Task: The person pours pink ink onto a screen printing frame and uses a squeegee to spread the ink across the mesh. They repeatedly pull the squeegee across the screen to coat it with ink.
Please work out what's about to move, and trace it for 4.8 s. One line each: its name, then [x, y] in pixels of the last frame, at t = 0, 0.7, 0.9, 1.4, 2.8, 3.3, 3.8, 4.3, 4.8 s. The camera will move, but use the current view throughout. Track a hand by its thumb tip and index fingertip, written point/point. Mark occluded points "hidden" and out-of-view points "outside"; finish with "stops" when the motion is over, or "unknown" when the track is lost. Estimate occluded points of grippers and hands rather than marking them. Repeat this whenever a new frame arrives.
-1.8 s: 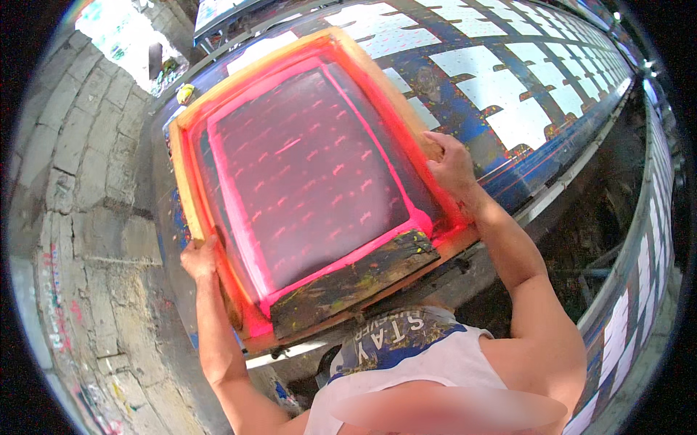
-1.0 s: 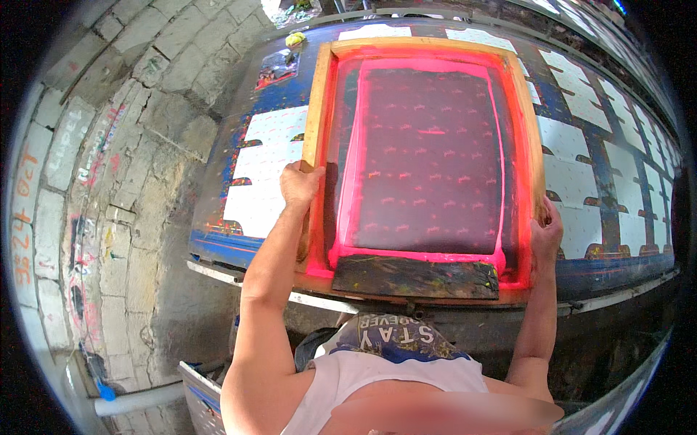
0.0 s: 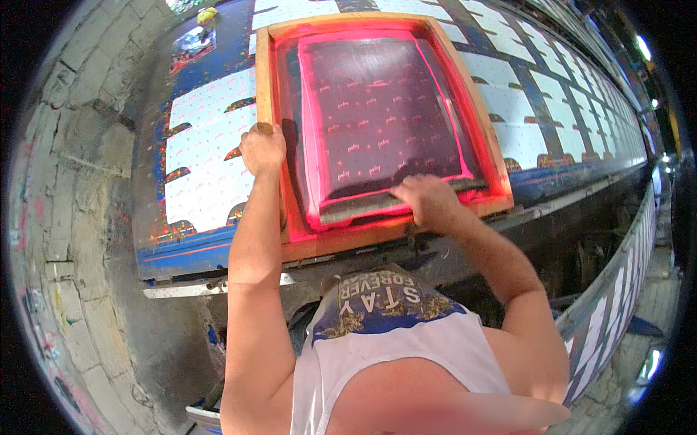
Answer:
wooden screen printing frame with pink mesh: [376, 122] [373, 126] [372, 125] [363, 119] [375, 126] [368, 123] [376, 119] [383, 117] [447, 108]
dark paint-stained squeegee: [403, 199] [392, 166] [377, 114] [354, 36] [400, 207] [371, 216] [389, 224] [398, 226] [465, 205]
left hand: [275, 128]/[257, 131] [273, 126]/[259, 127] [268, 128]/[258, 129] [262, 136]/[248, 137] [269, 121]/[250, 129] [257, 123]/[235, 140] [254, 135]/[234, 148] [249, 143]/[238, 150] [319, 114]/[305, 120]
right hand: [411, 205]/[397, 194] [399, 170]/[384, 157] [381, 119]/[367, 108] [356, 40]/[345, 36] [392, 219]/[389, 199] [447, 195]/[447, 178] [471, 147]/[477, 124] [482, 140]/[483, 116] [520, 133]/[522, 116]

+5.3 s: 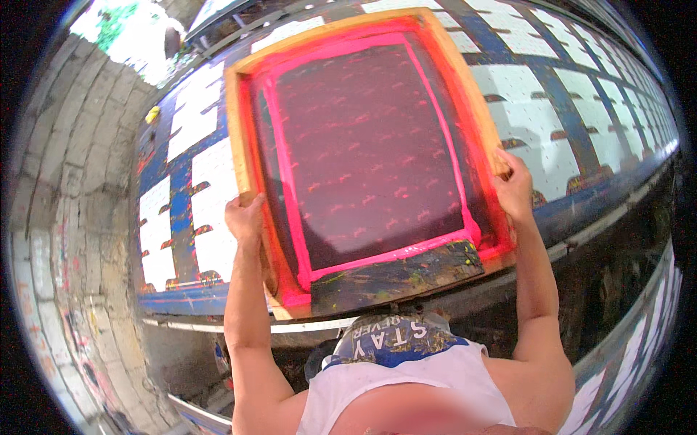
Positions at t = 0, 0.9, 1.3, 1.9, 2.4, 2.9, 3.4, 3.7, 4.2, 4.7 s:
wooden screen printing frame with pink mesh: [365, 158] [382, 161] [378, 161] [381, 171] [378, 164] [376, 163] [384, 171] [385, 176] [384, 167] [387, 169]
dark paint-stained squeegee: [397, 278] [411, 268] [416, 248] [398, 216] [365, 91] [360, 68] [382, 136] [400, 209] [408, 268] [400, 269]
left hand: [260, 194]/[251, 198] [292, 188]/[278, 195] [289, 179]/[279, 183] [283, 177]/[272, 181] [273, 184]/[269, 190] [271, 188]/[267, 195] [278, 183]/[266, 187] [284, 179]/[269, 180] [281, 178]/[267, 180] [274, 181]/[257, 190]
right hand: [496, 174]/[498, 150] [452, 276]/[434, 263] [429, 252]/[414, 242] [410, 217]/[392, 205] [369, 95]/[355, 88] [359, 69]/[350, 65] [386, 139]/[378, 134] [405, 211]/[397, 204] [395, 283]/[396, 259] [486, 195]/[488, 173]

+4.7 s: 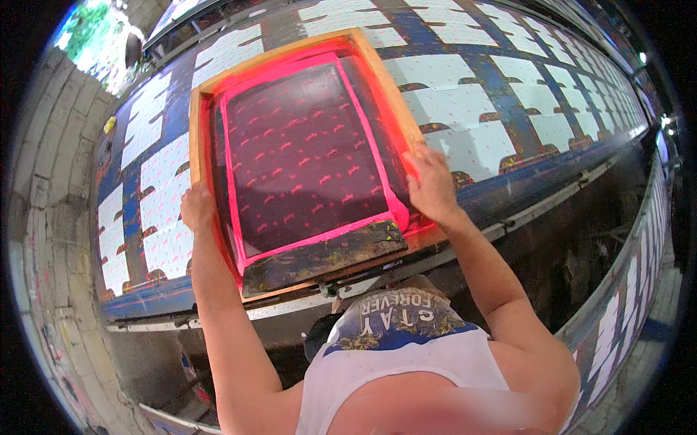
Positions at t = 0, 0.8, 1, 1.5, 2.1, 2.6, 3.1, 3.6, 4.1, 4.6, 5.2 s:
wooden screen printing frame with pink mesh: [305, 161] [309, 162] [323, 158] [396, 124] [427, 121] [432, 124] [440, 118] stops
dark paint-stained squeegee: [326, 259] [328, 266] [343, 263] [448, 223] [484, 209] [489, 202] [485, 183] [485, 193] [438, 105] [404, 46] [427, 70]
left hand: [208, 182]/[195, 192] [206, 194]/[194, 202] [209, 186]/[202, 191] [294, 147]/[283, 147] [344, 137]/[325, 139] [352, 140]/[320, 138] [520, 428]/[526, 361] outside/[487, 392] [565, 181]/[537, 209] [352, 146]/[332, 144] [354, 144]/[334, 149]
right hand: [406, 177]/[406, 155] [422, 149]/[418, 125] [437, 142]/[431, 120] [507, 129]/[504, 111] [526, 128]/[525, 110] [517, 206]/[508, 194] [493, 203]/[482, 184] [496, 203]/[483, 186] [449, 108]/[432, 99] [410, 47]/[397, 42] [430, 70]/[422, 67]

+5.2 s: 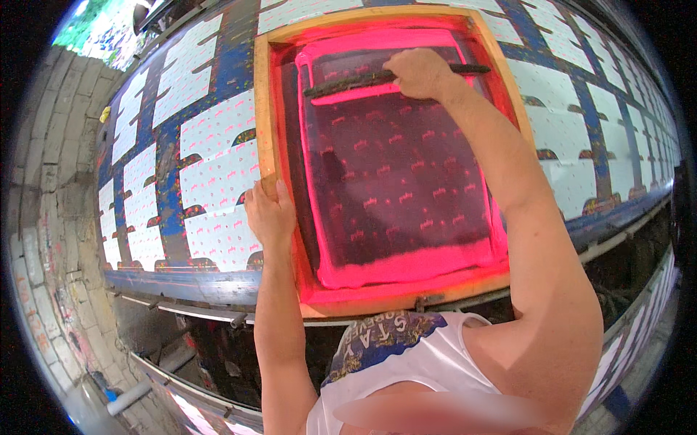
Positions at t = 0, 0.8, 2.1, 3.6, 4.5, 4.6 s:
wooden screen printing frame with pink mesh: [397, 158] [408, 161] [411, 154] [550, 135] stops
dark paint-stained squeegee: [397, 76] [421, 262] [417, 279] [560, 243] [571, 227] [571, 224]
left hand: [278, 182]/[261, 182] [285, 167]/[268, 169] [271, 187]/[256, 188] [455, 156]/[439, 150] [480, 147]/[458, 144] [482, 146]/[460, 143]
right hand: [400, 77]/[392, 71] [415, 270]/[413, 257] [522, 178]/[530, 153] [605, 170]/[610, 153] [578, 229]/[571, 220] [577, 227]/[569, 218]

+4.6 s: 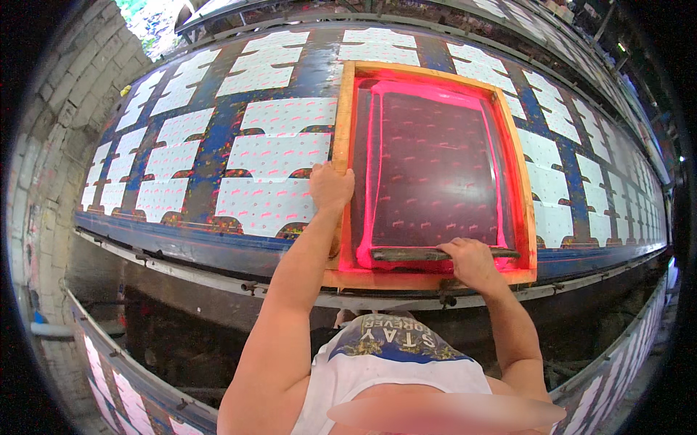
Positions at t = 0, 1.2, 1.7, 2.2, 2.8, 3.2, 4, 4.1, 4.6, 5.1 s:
wooden screen printing frame with pink mesh: [435, 174] [428, 177] [426, 178] [430, 184] [429, 184] [419, 174] [435, 176] [436, 176] [472, 175] [523, 182]
dark paint-stained squeegee: [445, 254] [432, 112] [434, 100] [444, 181] [436, 266] [454, 269] [426, 280] [428, 280] [463, 276] [521, 275]
left hand: [348, 171]/[331, 168] [338, 172]/[321, 167] [334, 172]/[318, 169] [339, 162]/[321, 161] [339, 160]/[325, 154] [326, 161]/[306, 162] [322, 177]/[303, 177] [319, 178]/[304, 179] [349, 164]/[339, 162] [433, 176]/[420, 172]
right hand: [454, 259]/[442, 247] [435, 113]/[427, 107] [436, 101]/[430, 97] [447, 186]/[440, 180] [429, 275]/[430, 256] [483, 254]/[485, 239] [512, 208]/[520, 189] [516, 208]/[521, 190] [543, 200]/[544, 184] [573, 212]/[576, 198]

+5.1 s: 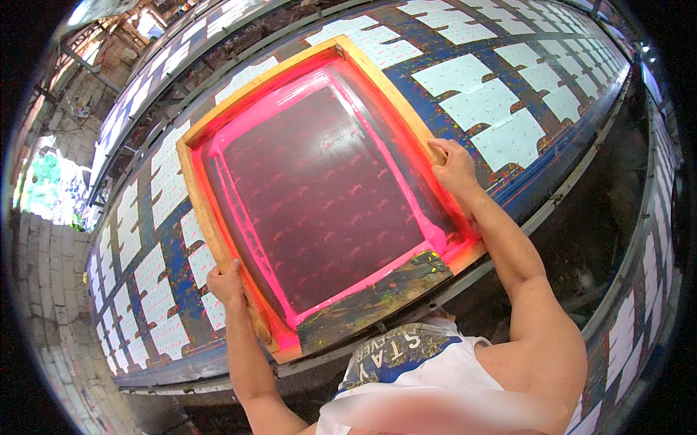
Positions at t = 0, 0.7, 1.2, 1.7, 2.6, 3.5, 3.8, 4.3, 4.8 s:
wooden screen printing frame with pink mesh: [321, 198] [356, 183] [360, 190] [352, 191] [353, 194] [353, 191] [355, 199] [362, 193] [356, 189]
dark paint-stained squeegee: [377, 302] [407, 284] [409, 282] [409, 265] [329, 141] [328, 133] [362, 185] [402, 267] [414, 280]
left hand: [236, 260]/[228, 263] [259, 248]/[250, 251] [275, 241]/[263, 250] [279, 231]/[267, 239] [262, 237]/[255, 242] [258, 239]/[254, 244] [259, 231]/[253, 237] [267, 227]/[249, 230] [255, 231]/[244, 245]
right hand: [437, 163]/[430, 142] [463, 151]/[457, 132] [440, 278]/[422, 271] [426, 264]/[405, 259] [335, 140]/[322, 138] [335, 131]/[327, 131] [371, 185]/[360, 185] [405, 272]/[398, 261] [435, 256]/[432, 239]

